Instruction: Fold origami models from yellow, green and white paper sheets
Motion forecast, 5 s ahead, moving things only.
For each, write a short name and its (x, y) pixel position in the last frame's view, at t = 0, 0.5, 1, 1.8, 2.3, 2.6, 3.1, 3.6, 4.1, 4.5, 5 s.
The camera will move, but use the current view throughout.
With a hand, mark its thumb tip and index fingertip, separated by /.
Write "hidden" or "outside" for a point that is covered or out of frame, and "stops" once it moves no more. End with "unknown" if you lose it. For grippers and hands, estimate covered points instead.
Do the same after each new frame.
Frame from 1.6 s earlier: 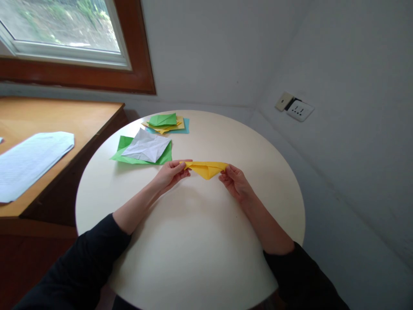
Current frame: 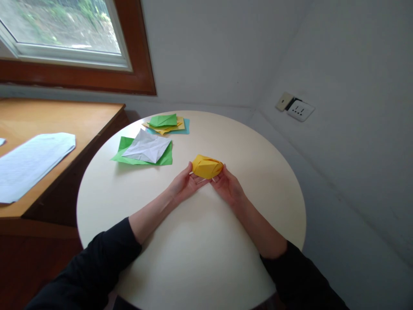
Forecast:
yellow folded origami paper: (207, 167) (206, 168) (209, 175) (210, 182) (209, 181) (207, 183) (203, 182) (198, 176) (199, 176) (201, 180) (203, 180)
left hand: (191, 161)/(202, 162) (192, 162)/(202, 163) (200, 172)/(211, 172) (206, 194)/(213, 184) (206, 194)/(212, 183) (206, 195)/(213, 184) (203, 192)/(211, 182) (195, 181)/(204, 172) (196, 177)/(206, 173) (201, 175)/(209, 179) (205, 174)/(210, 186)
right hand: (221, 162)/(216, 162) (219, 163)/(213, 163) (218, 163)/(213, 165) (214, 166)/(208, 171) (213, 170)/(208, 170) (210, 173)/(205, 171) (205, 177)/(202, 172) (204, 177)/(200, 172) (215, 164)/(198, 171) (208, 170)/(197, 176) (209, 169)/(198, 176)

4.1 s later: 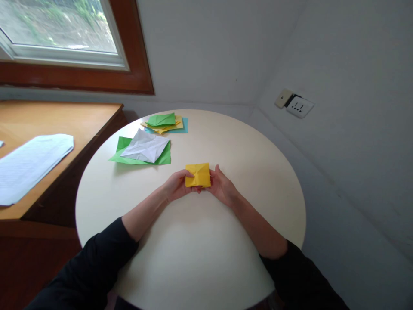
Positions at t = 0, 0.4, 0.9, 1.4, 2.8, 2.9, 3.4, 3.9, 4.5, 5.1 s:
yellow folded origami paper: (198, 175) (200, 178) (202, 179) (203, 179) (206, 174) (208, 172) (211, 170) (205, 173) (207, 176) (205, 172)
left hand: (194, 176)/(205, 172) (200, 173)/(208, 178) (204, 173)/(209, 185) (203, 170)/(211, 183) (194, 167)/(209, 171) (193, 167)/(207, 167) (193, 169)/(195, 174) (200, 176)/(198, 185) (204, 185)/(203, 187) (198, 170)/(196, 178)
right hand: (214, 162)/(197, 170) (207, 168)/(196, 175) (208, 168)/(197, 175) (207, 169)/(196, 174) (212, 168)/(205, 165) (214, 166)/(207, 166) (218, 164)/(211, 164) (213, 166)/(207, 166) (215, 164)/(211, 166) (214, 167)/(213, 165)

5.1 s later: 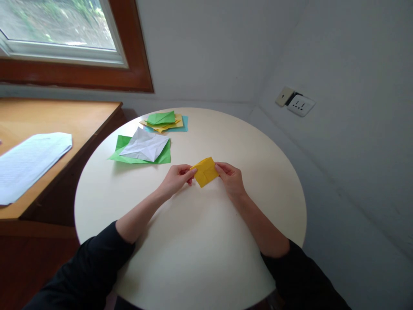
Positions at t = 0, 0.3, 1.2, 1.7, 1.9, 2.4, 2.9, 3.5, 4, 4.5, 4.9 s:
yellow folded origami paper: (205, 171) (206, 172) (208, 180) (204, 191) (201, 191) (200, 187) (199, 188) (200, 186) (201, 185) (204, 193) (196, 171)
left hand: (198, 170)/(196, 178) (197, 172)/(194, 179) (197, 172)/(194, 183) (199, 177)/(194, 187) (198, 177)/(195, 184) (198, 174)/(198, 177) (200, 179)/(198, 179) (199, 178)/(197, 178) (198, 175)/(199, 174) (202, 185)/(202, 183) (191, 173)/(188, 169)
right hand: (214, 166)/(213, 164) (215, 165)/(212, 164) (217, 165)/(211, 163) (214, 175)/(214, 181) (212, 177)/(213, 183) (209, 177)/(212, 182) (207, 179)/(212, 183) (207, 178)/(213, 181) (208, 176)/(213, 174) (206, 177)/(208, 170) (208, 175)/(202, 171)

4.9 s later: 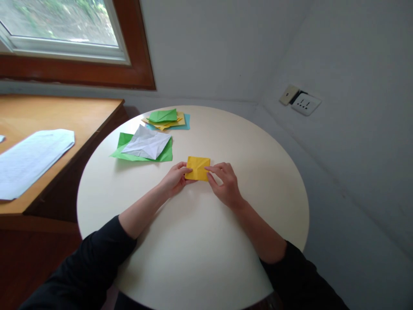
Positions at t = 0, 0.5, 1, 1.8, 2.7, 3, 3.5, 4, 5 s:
yellow folded origami paper: (198, 169) (199, 169) (200, 169) (204, 168) (205, 170) (205, 172) (206, 172) (208, 173) (204, 163)
left hand: (193, 171)/(190, 166) (190, 169)/(193, 158) (195, 170)/(197, 165) (197, 166)/(200, 167) (198, 166)/(193, 170) (198, 167)/(192, 169) (195, 170)/(199, 167) (198, 176)/(203, 170) (196, 166)/(197, 170)
right hand: (210, 173)/(204, 169) (204, 179)/(199, 171) (210, 173)/(204, 171) (213, 166)/(211, 166) (214, 166)/(215, 170) (214, 167)/(217, 165) (214, 166)/(215, 166) (217, 164)/(217, 165) (216, 166)/(218, 170)

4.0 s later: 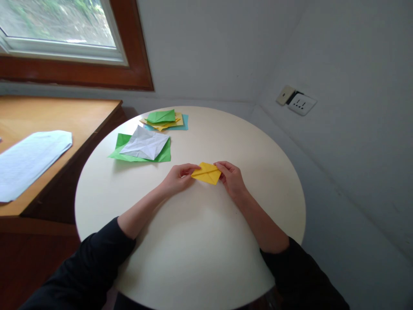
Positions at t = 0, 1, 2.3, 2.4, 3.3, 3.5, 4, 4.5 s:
yellow folded origami paper: (206, 173) (202, 164) (203, 168) (204, 169) (204, 174) (204, 174) (203, 180) (203, 185)
left hand: (196, 176)/(201, 170) (195, 167)/(195, 170) (195, 168)/(200, 163) (195, 169)/(200, 164) (192, 167)/(199, 171) (197, 170)/(197, 175) (199, 175)/(192, 180) (203, 180)/(201, 186)
right hand: (215, 164)/(215, 165) (215, 167)/(216, 171) (213, 167)/(213, 166) (213, 167)/(214, 166) (215, 168)/(216, 166) (214, 170)/(215, 167) (209, 171)/(213, 169) (207, 174)/(212, 167)

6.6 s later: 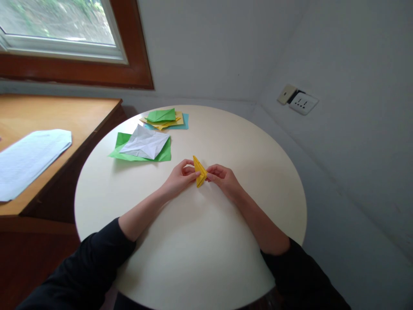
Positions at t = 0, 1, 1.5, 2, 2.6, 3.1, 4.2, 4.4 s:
yellow folded origami paper: (200, 172) (201, 173) (202, 175) (202, 177) (204, 175) stops
left hand: (202, 172)/(198, 166) (203, 172)/(196, 169) (204, 174)/(200, 175) (205, 174)/(201, 177) (203, 171)/(206, 176) stops

